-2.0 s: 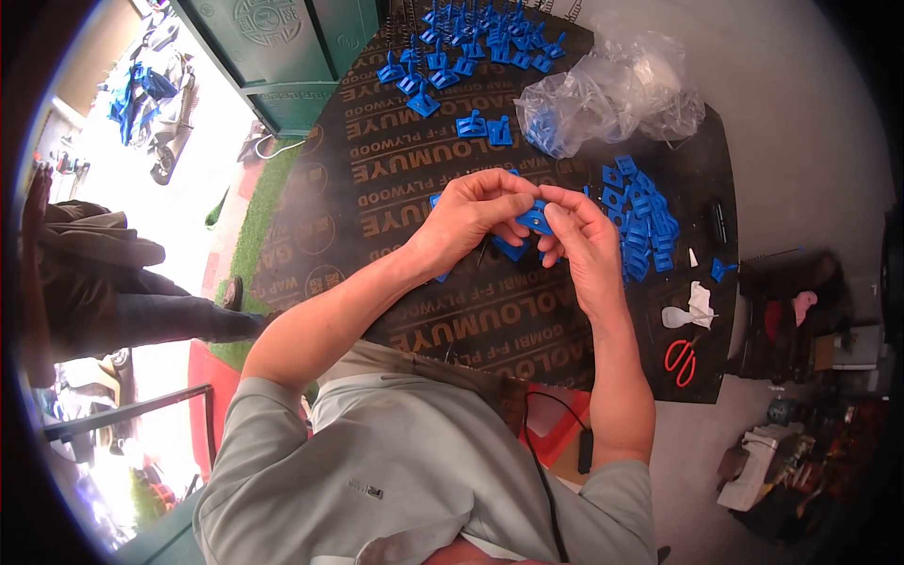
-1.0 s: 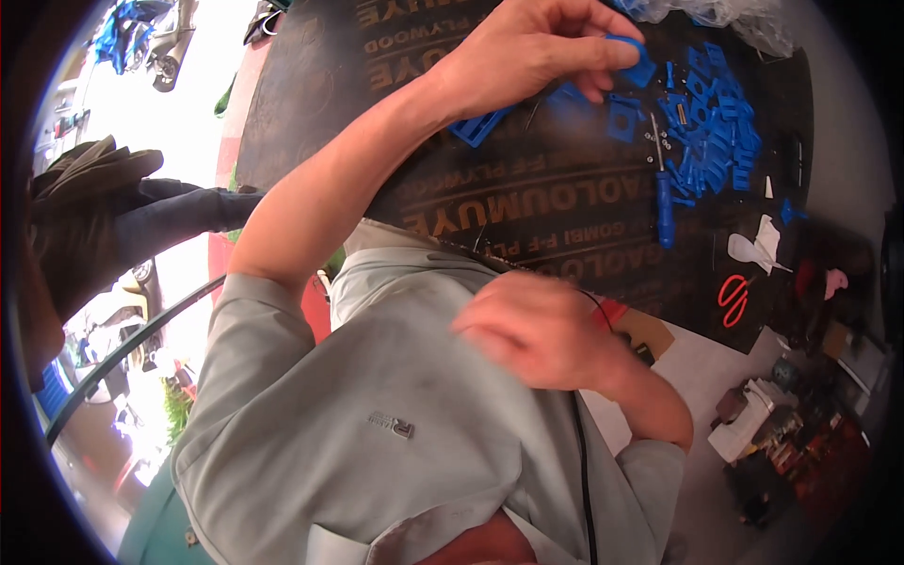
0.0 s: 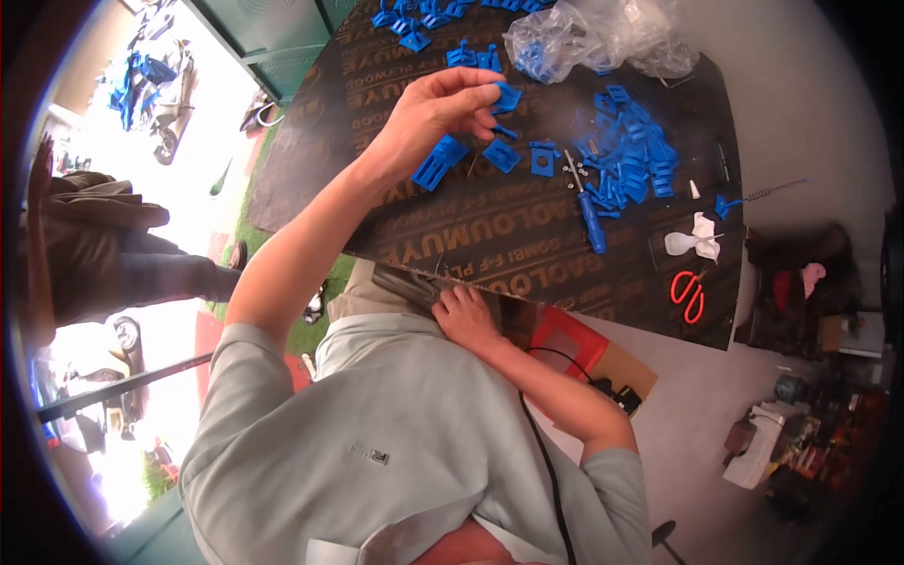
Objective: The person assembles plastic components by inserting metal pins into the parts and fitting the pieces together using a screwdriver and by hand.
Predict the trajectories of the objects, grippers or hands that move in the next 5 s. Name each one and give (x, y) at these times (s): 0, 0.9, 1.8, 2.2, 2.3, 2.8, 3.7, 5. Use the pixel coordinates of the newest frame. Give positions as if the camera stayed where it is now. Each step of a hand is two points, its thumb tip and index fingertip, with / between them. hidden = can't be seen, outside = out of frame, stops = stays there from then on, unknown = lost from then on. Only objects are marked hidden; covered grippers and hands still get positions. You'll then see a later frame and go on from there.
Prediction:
blue plastic bracket assembly: (504, 97) (514, 82) (520, 103) (495, 97) (492, 97) (501, 102) (517, 107) (523, 116)
small metal screw: hidden hidden (527, 117) (500, 111) (500, 109) (517, 110) (527, 115) (531, 116)
left hand: (492, 89)/(501, 83) (505, 82)/(502, 78) (491, 89)/(502, 90) (470, 83)/(485, 85) (467, 83)/(484, 85) (480, 89)/(491, 90) (502, 102)/(503, 104) (520, 109)/(525, 111)
right hand: (441, 314)/(442, 310) (535, 110)/(538, 105) (529, 128)/(530, 120) (509, 120)/(509, 114) (508, 120)/(506, 114) (527, 123)/(523, 113) (531, 127)/(536, 114) (535, 120)/(538, 111)

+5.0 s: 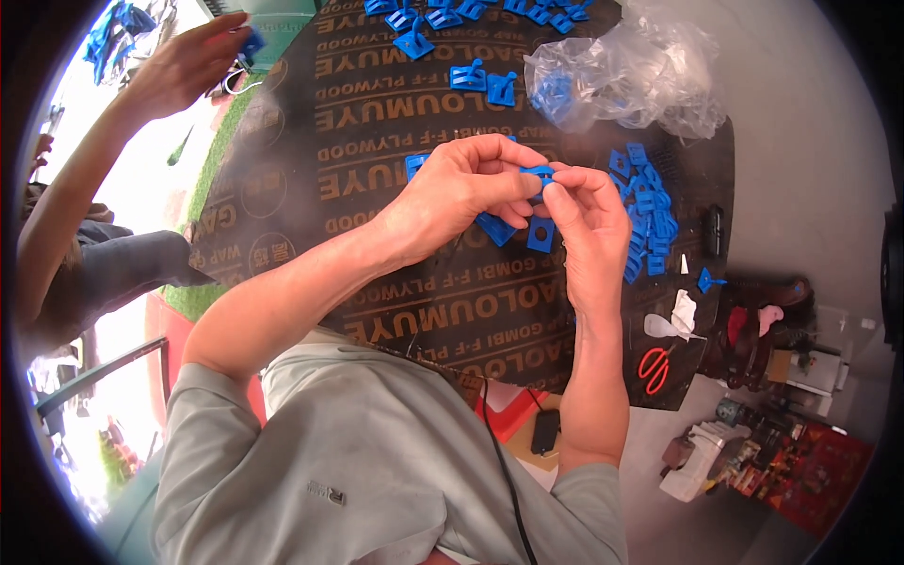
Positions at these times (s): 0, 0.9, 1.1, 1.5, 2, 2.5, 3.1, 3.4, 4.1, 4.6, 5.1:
blue plastic bracket assembly: (538, 181) (536, 178) (540, 183) (549, 171) (551, 164) (549, 163) (555, 171) stops
left hand: (539, 179)/(541, 172) (529, 193)/(535, 165) (535, 200)/(542, 167) (527, 172)/(521, 149) (526, 169)/(530, 170) (537, 175)/(535, 165) (542, 186)/(546, 164) (542, 187)/(546, 167) (548, 202)/(554, 169) stops

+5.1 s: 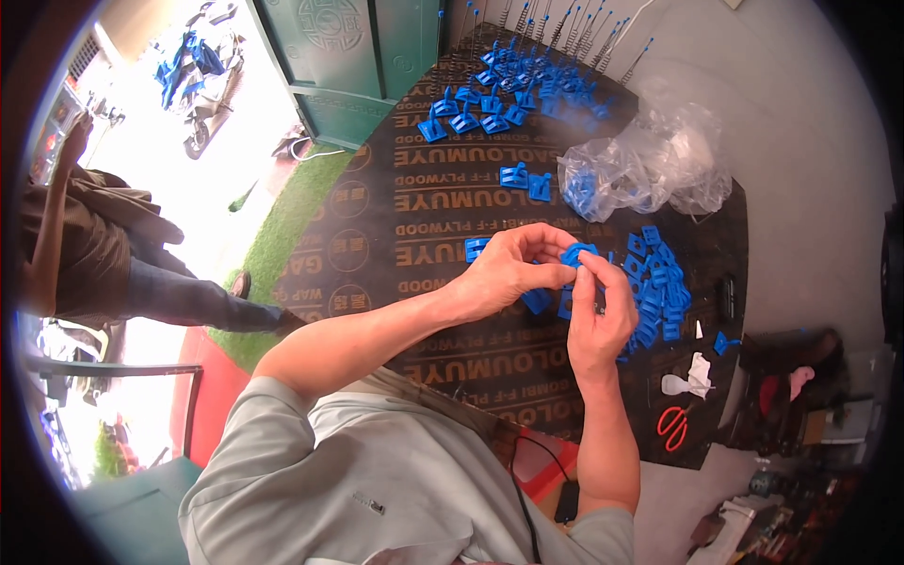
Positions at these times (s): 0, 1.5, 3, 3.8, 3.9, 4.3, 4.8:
blue plastic bracket assembly: (578, 256) (555, 211) (543, 204) stops
blue-handled screwdriver: hidden (637, 310) (587, 271) (585, 271) (585, 270) stops
left hand: (569, 275)/(574, 249) (548, 226)/(551, 205) (540, 228)/(534, 198) (538, 231)/(532, 199) (538, 230)/(531, 198) stops
right hand: (583, 270)/(587, 257) (636, 332)/(648, 322) (589, 291)/(606, 275) (588, 293)/(603, 276) (582, 294)/(603, 279) (587, 296)/(612, 279) (591, 289)/(610, 272)

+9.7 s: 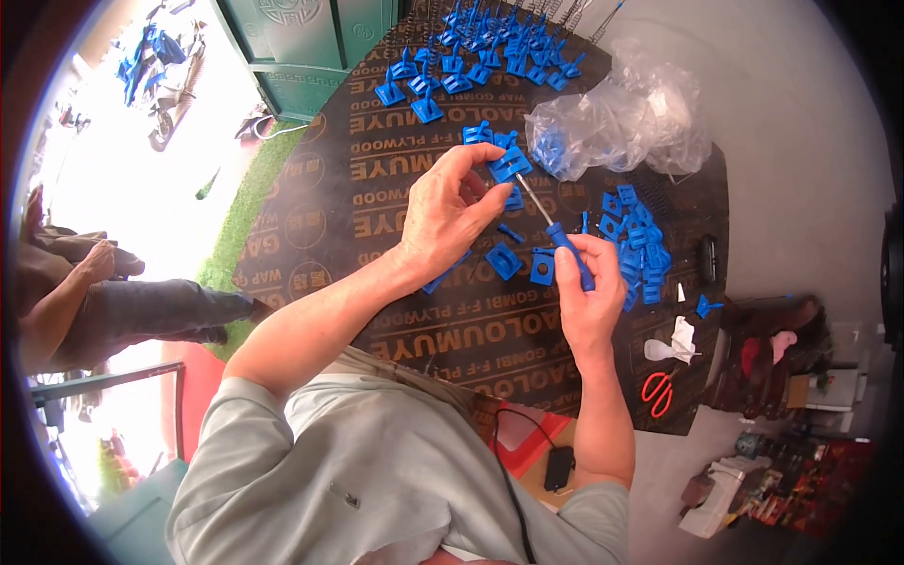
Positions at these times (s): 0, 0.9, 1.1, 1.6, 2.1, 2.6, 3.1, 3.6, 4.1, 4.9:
blue plastic bracket assembly: (510, 164) (510, 169) (508, 168) (514, 180) (516, 183) (518, 190) (544, 229) stops
blue-handled screwdriver: (555, 230) (555, 233) (555, 233) (556, 244) (555, 241) (586, 251) (576, 257) (578, 258) (576, 258) (570, 259)
left hand: (504, 193)/(496, 156) (506, 195)/(497, 160) (505, 197)/(497, 161) (509, 206)/(505, 170) (509, 207)/(508, 172) (513, 214)/(511, 178) (531, 255)/(541, 217) (540, 259)/(544, 221) stops
right hand: (562, 251)/(568, 243) (554, 254)/(571, 228) (554, 251)/(572, 224) (551, 257)/(570, 226) (554, 251)/(559, 236) (552, 254)/(569, 240) (551, 247)/(566, 244) stops

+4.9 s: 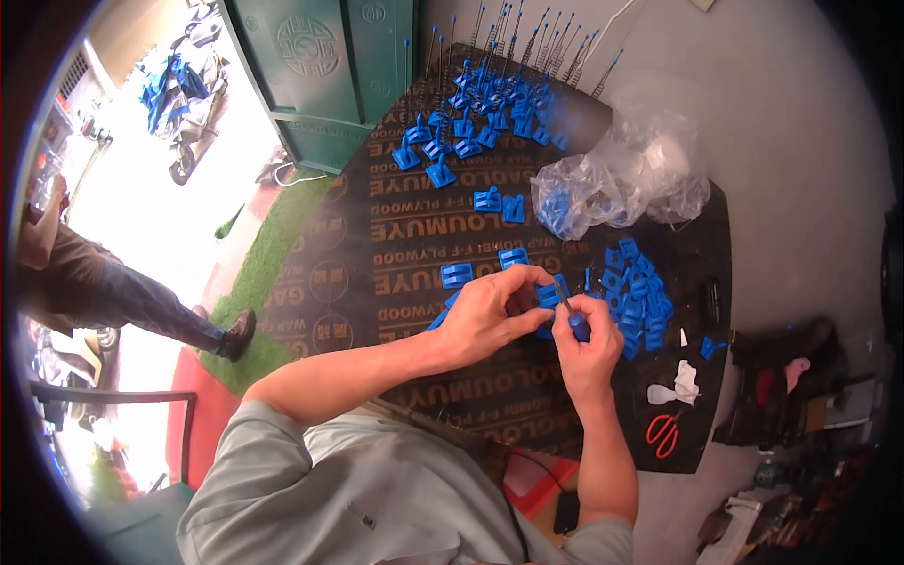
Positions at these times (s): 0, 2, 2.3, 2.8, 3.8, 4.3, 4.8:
blue plastic bracket assembly: (551, 292) (555, 291) (553, 288) (553, 294) (524, 244) stops
blue-handled screwdriver: (572, 314) (575, 312) (564, 315) (568, 315) (556, 304) stops
left hand: (542, 317)/(545, 285) (547, 297)/(545, 289) (540, 297)/(542, 288) (540, 294)/(539, 287) (510, 241)/(509, 238) stops
right hand: (558, 312)/(571, 306) (561, 307)/(572, 306) (556, 311)/(567, 304) (554, 312)/(566, 305) (553, 312)/(557, 282) stops

